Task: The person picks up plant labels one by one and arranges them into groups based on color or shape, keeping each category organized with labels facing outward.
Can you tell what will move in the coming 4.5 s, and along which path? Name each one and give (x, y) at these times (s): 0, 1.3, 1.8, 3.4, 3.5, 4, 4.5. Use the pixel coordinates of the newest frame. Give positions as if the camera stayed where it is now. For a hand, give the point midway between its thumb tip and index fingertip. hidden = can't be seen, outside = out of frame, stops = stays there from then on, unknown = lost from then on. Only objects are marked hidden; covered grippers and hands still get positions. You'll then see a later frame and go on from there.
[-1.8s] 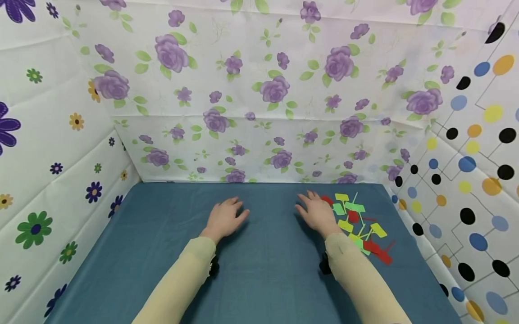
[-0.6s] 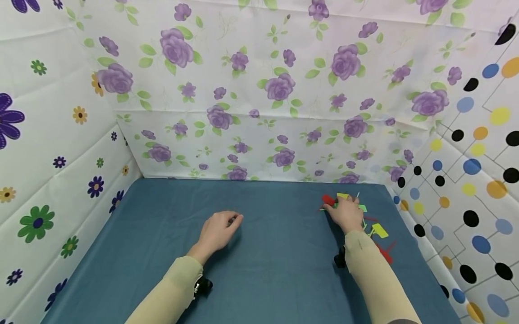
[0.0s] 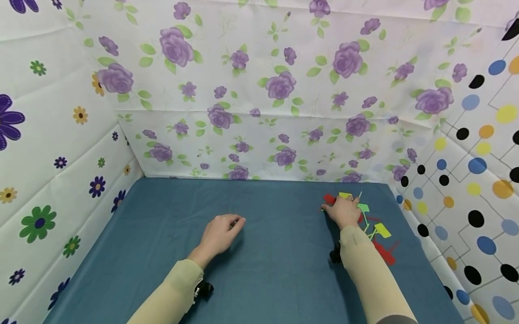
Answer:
red plant label: (330, 200) (330, 196) (331, 197) (222, 190) (218, 190) (213, 192) (207, 191)
left hand: (243, 218) (245, 221) (241, 221) (193, 207) stops
right hand: (325, 202) (326, 200) (328, 198) (221, 186) (217, 188) (215, 190) (211, 190)

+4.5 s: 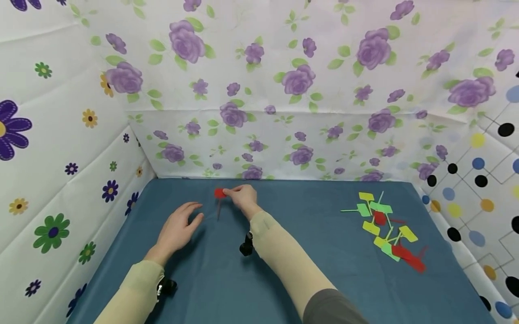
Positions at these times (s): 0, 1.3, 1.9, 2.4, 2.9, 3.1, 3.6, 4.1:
red plant label: (221, 193) (215, 200) stops
right hand: (224, 191) (220, 196) (219, 196) (219, 197) (220, 199) (219, 201) (220, 202) (227, 199)

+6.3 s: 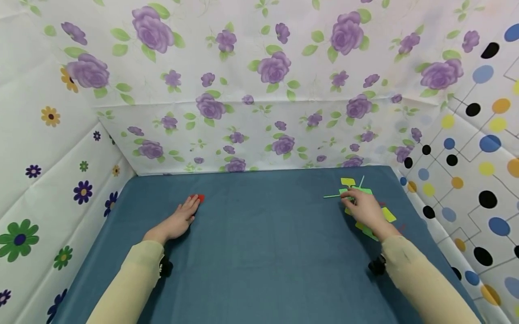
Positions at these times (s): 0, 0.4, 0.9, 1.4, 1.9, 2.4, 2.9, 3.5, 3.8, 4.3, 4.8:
right hand: (335, 198) (367, 210) (372, 222) (371, 225) (373, 226) (371, 229) (371, 229) (370, 228) (370, 229) (374, 228) (378, 227)

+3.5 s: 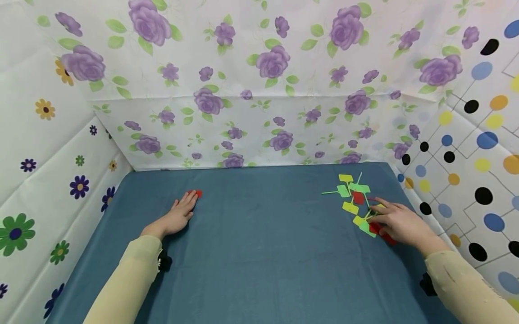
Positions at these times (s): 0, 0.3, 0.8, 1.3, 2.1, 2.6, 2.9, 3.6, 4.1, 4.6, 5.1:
red plant label: (376, 229) (376, 229) (378, 227) (382, 225) (384, 214) (366, 193) (333, 188) (270, 182) (240, 185) (224, 185) (215, 185)
right hand: (367, 225) (368, 225) (371, 225) (375, 223) (379, 213) (360, 193) (331, 187) (271, 182) (241, 185) (226, 186) (219, 185)

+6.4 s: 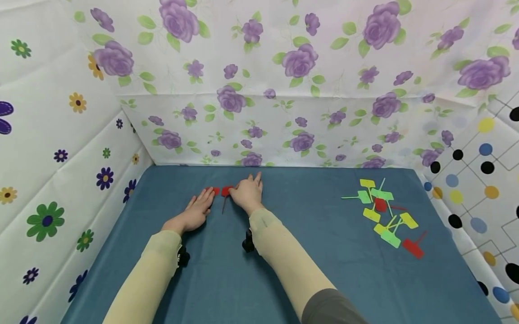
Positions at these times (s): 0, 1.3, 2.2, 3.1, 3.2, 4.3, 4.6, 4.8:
right hand: (231, 191) (233, 190) (233, 188) (247, 180) (247, 180) (271, 182) (284, 186) (290, 191)

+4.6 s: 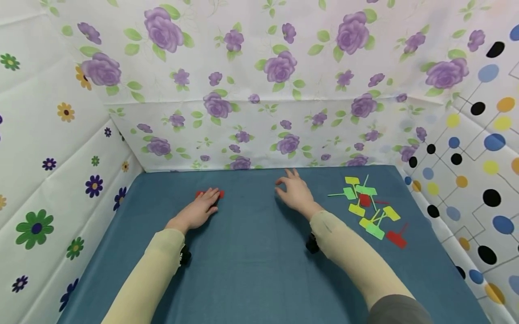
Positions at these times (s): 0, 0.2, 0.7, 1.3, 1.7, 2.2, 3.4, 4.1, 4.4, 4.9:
right hand: (272, 187) (279, 191) (278, 192) (295, 196) (327, 200) (373, 212) (388, 235) stops

